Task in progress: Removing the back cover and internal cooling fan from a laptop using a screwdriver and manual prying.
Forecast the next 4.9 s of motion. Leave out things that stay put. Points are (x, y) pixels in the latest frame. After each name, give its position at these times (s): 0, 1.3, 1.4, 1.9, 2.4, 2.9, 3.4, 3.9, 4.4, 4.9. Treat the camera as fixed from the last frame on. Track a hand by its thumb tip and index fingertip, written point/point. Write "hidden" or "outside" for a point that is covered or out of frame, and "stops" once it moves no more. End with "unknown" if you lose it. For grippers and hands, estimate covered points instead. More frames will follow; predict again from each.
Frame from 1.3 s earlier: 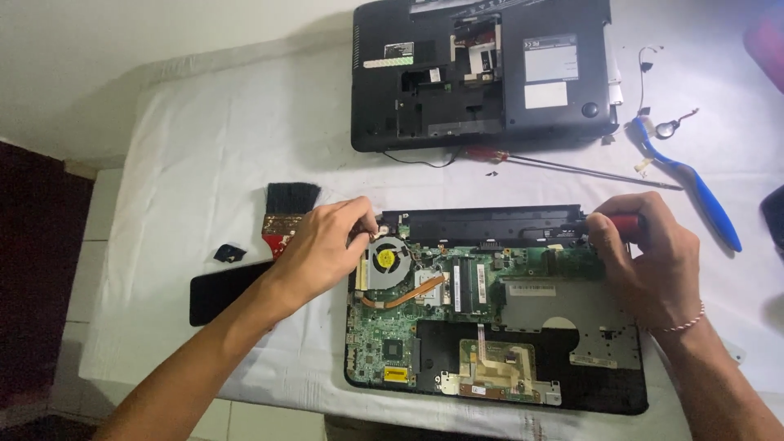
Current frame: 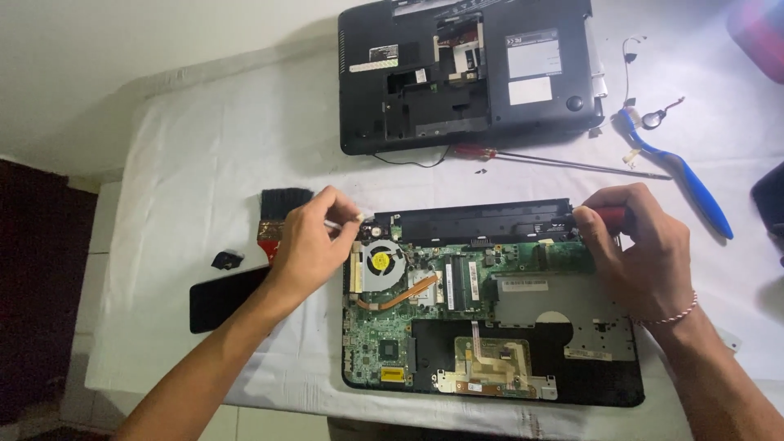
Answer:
cooling fan with copper heat pipe: (382, 268) (380, 268) (377, 270) (300, 295) (428, 182) (508, 81) (520, 69) stops
short screwdriver with red and black handle: (604, 217) (602, 219) (603, 219) (599, 220) (601, 215) (607, 214) (618, 210) (598, 182) (600, 217) (486, 240)
left hand: (356, 221)/(355, 219) (373, 287)/(390, 244) (368, 288)/(372, 253) (322, 279)/(345, 311) (394, 128)/(458, 137) (492, 25)/(510, 58) (500, 39)/(493, 8) (362, 188)/(370, 178) (326, 212)/(328, 210) (341, 229)/(345, 216)
right hand: (579, 212)/(594, 209) (575, 214)/(589, 210) (578, 215)/(591, 210) (572, 216)/(587, 212) (577, 211)/(590, 206) (583, 209)/(597, 209) (599, 199)/(609, 202) (617, 188)/(615, 168) (577, 204)/(589, 217) (468, 255)/(477, 236)

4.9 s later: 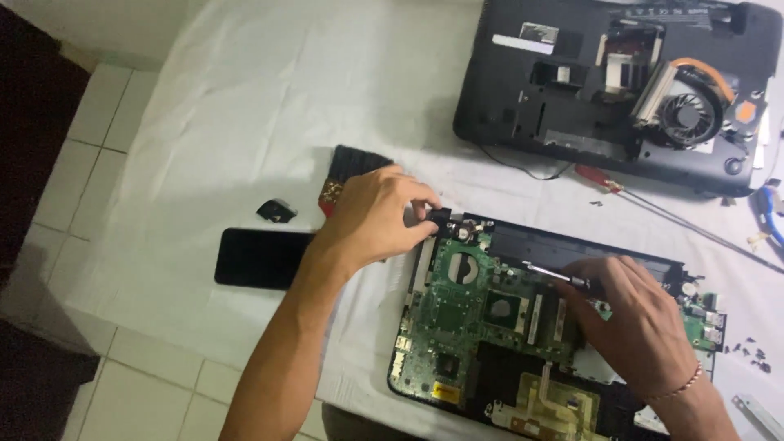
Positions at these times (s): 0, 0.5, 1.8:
left hand: (431, 226)/(439, 212) (433, 231)/(440, 212) (432, 232)/(437, 233)
right hand: (558, 293)/(574, 277) (586, 288)/(585, 291) (591, 292)/(586, 287)

